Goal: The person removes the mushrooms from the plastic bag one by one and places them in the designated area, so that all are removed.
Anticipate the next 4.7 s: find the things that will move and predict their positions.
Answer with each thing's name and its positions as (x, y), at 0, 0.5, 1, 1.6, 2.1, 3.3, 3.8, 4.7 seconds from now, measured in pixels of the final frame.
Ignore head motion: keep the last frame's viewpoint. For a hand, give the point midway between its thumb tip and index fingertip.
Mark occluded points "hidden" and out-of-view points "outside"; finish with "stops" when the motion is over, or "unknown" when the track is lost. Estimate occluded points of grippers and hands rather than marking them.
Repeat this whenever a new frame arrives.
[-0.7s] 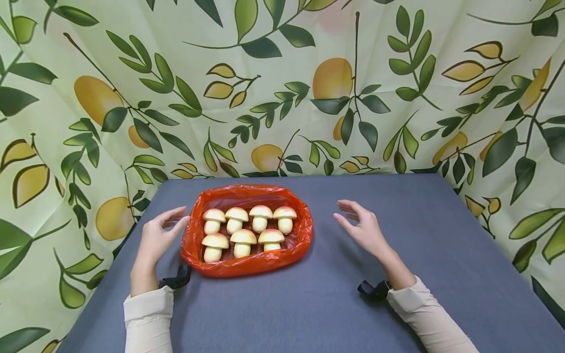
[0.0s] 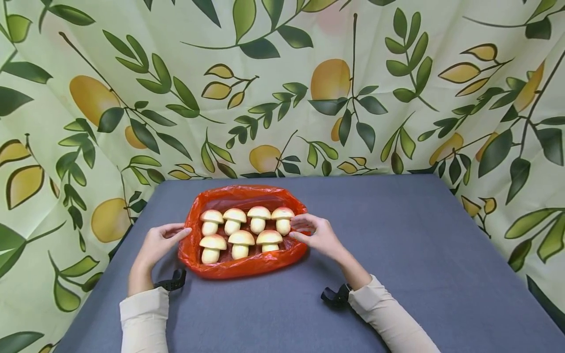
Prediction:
cream mushroom with reddish cap: (269, 240) (269, 240) (266, 241) (266, 241) (272, 235) (304, 214) (316, 208) (323, 208)
right hand: (293, 230) (275, 231) (267, 241) (268, 241) (275, 233) (310, 210) (323, 205) (327, 204)

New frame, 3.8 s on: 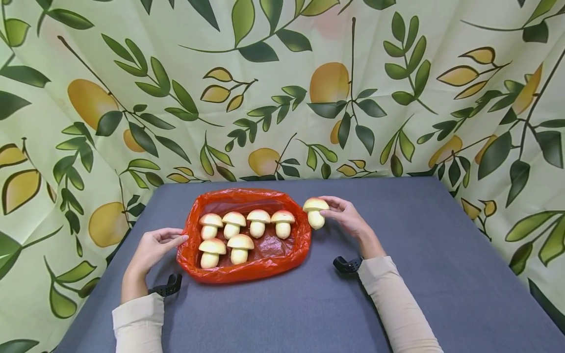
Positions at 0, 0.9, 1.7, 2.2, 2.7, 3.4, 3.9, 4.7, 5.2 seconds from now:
right hand: (322, 207) (327, 207) (327, 208) (331, 205) (335, 198) (319, 205) (293, 222) (259, 240) (248, 239)

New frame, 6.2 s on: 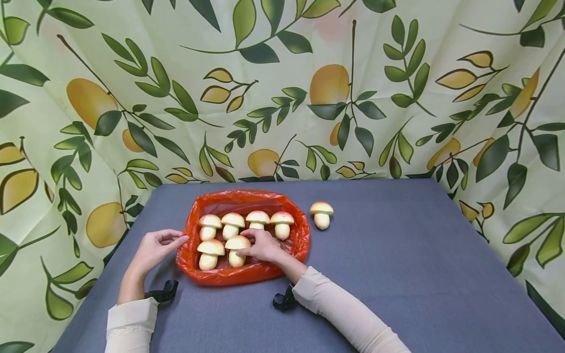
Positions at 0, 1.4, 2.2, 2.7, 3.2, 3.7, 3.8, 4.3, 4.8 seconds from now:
cream mushroom with reddish cap: (237, 249) (243, 243) (259, 245) (280, 249) (301, 242) (321, 238) (324, 238) (343, 227) (347, 222)
right hand: (239, 247) (245, 239) (262, 241) (284, 243) (306, 237) (326, 233) (330, 232) (350, 223) (353, 217)

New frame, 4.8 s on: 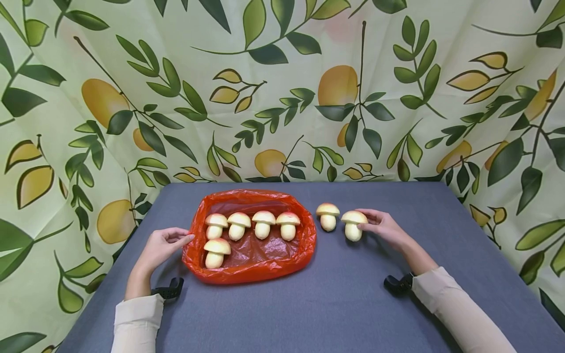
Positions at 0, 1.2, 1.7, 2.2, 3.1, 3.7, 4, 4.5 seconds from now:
right hand: (360, 219) (357, 211) (359, 208) (362, 197) (326, 216) (303, 230) (291, 238) (268, 244)

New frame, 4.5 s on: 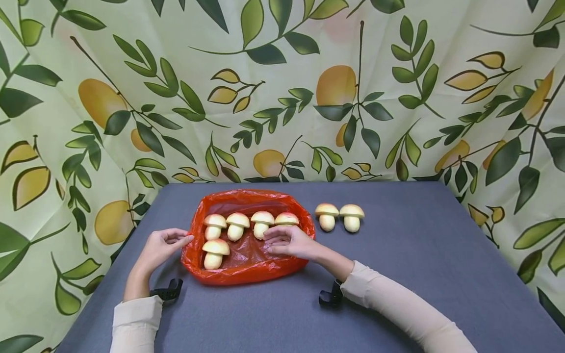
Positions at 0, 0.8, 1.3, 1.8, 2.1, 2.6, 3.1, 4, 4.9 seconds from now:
cream mushroom with reddish cap: (215, 252) (215, 252) (215, 252) (214, 253) (213, 253) (214, 253) (212, 251) (232, 247) (252, 247)
right hand: (267, 245) (234, 247) (224, 247) (218, 250) (217, 251) (217, 251) (216, 250) (235, 244) (255, 244)

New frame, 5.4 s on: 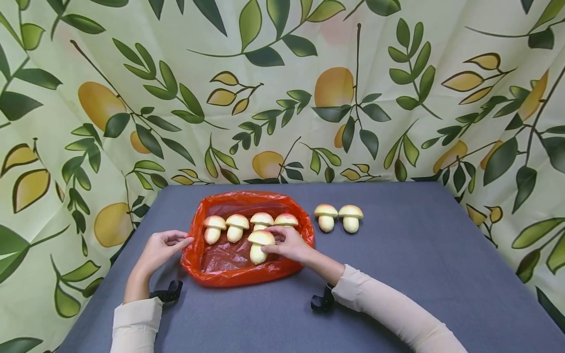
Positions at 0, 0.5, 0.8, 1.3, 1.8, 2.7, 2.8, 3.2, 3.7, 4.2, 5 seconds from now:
cream mushroom with reddish cap: (260, 245) (267, 243) (272, 245) (284, 249) (294, 243) (322, 231) (325, 230) (342, 224) (366, 219) (379, 219) (376, 220)
right hand: (264, 242) (271, 239) (277, 242) (290, 244) (300, 240) (328, 228) (332, 226) (347, 220) (376, 217) (389, 216) (384, 215)

